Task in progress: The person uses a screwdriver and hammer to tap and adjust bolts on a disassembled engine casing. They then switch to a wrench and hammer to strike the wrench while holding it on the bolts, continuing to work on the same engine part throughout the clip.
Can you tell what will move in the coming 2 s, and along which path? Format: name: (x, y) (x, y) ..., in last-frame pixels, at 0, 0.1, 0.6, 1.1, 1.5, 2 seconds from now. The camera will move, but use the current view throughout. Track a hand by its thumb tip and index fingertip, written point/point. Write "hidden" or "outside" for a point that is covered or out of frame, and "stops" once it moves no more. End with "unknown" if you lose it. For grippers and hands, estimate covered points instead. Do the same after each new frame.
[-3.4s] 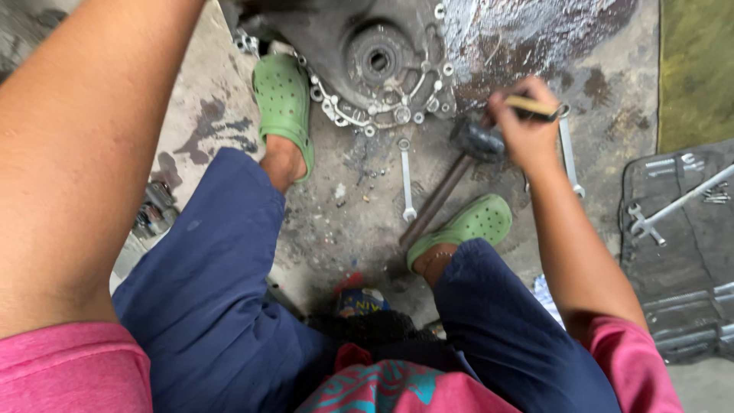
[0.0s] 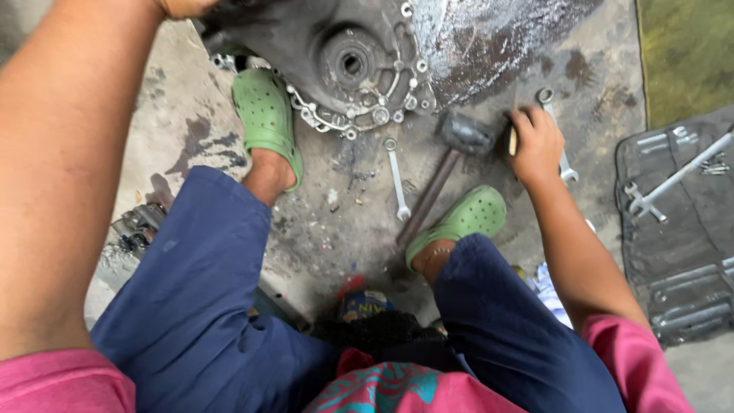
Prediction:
yellow-handled screwdriver: (513, 133) (506, 150) (497, 170) (497, 170) (497, 170) hidden
steel bolt: hidden hidden (104, 185) (149, 184) (108, 150) (111, 135)
right hand: (511, 131)/(510, 113) (511, 159)/(499, 136) (599, 222)/(642, 189) unknown

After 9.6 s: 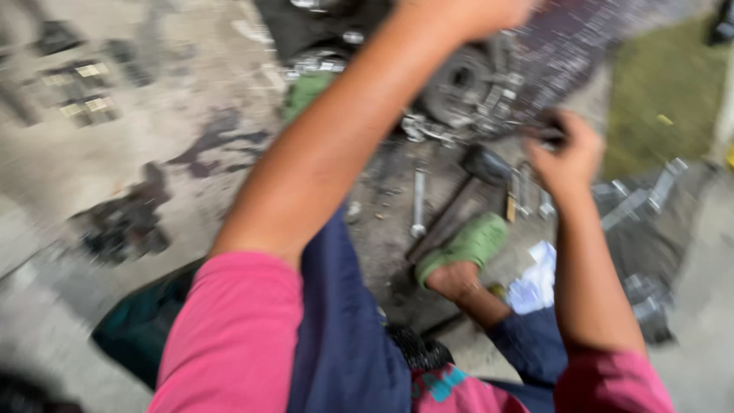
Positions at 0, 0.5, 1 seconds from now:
steel bolt: (549, 135) (315, 153) (123, 121)
right hand: (529, 137)/(542, 118) (342, 153)/(346, 153) (401, 181)/(408, 186)

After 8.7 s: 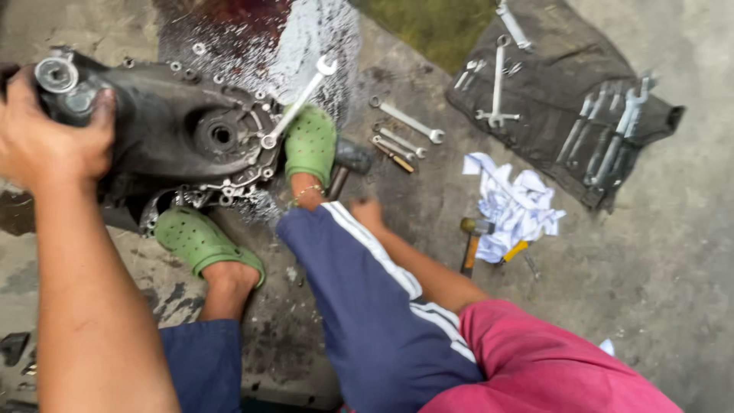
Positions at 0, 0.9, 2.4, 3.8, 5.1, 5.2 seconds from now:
black rubber mallet: (342, 174) (415, 170) (375, 149) stops
silver combination wrench: (299, 101) (299, 101) (280, 67) (296, 87) (295, 74) (296, 72)
grey metal engine casing: (161, 124) (146, 123) (150, 129) stops
left hand: (103, 110)/(37, 85) (103, 82)/(16, 64) (308, 89)/(272, 56) (312, 87)/(306, 93) (316, 83)/(307, 86) (317, 80)/(309, 76)
right hand: (349, 187)/(367, 182) (437, 183)/(447, 161) (280, 56)/(296, 61) (307, 75)/(318, 79) (321, 60)/(321, 55) (319, 60)/(322, 56)

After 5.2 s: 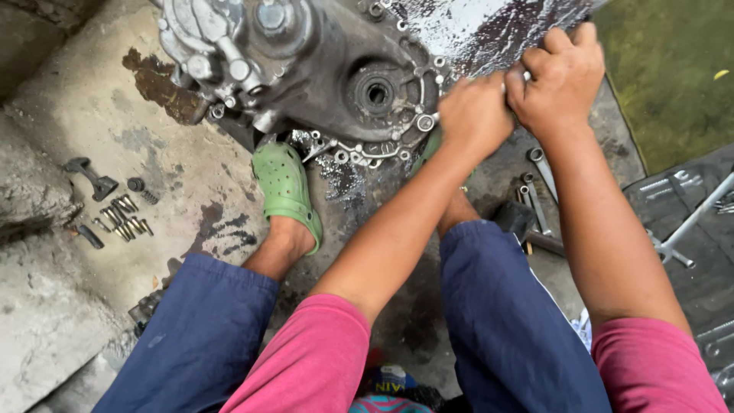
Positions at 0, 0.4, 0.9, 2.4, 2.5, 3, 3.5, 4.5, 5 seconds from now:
black rubber mallet: (541, 240) (541, 240) (541, 240) (541, 240) (541, 240) (541, 240) (541, 240) (567, 271) (551, 243)
silver combination wrench: (500, 89) (500, 102) (497, 105) (505, 90) (506, 81) (493, 126) (430, 194) (392, 234) (387, 232)
grey metal engine casing: (304, 69) (304, 69) (304, 69) (320, 50) (311, 38) (322, 97) (307, 92) (320, 123) (319, 133)
left hand: (506, 97)/(499, 87) (509, 97)/(505, 98) (509, 101)/(499, 100) (511, 90)/(500, 87) (511, 82)/(505, 74) (493, 141)/(488, 123) (425, 219)/(420, 188) (372, 206)/(382, 214) (372, 202)/(383, 214)
right hand: (526, 77)/(533, 73) (527, 88)/(533, 85) (523, 92)/(530, 91) unknown

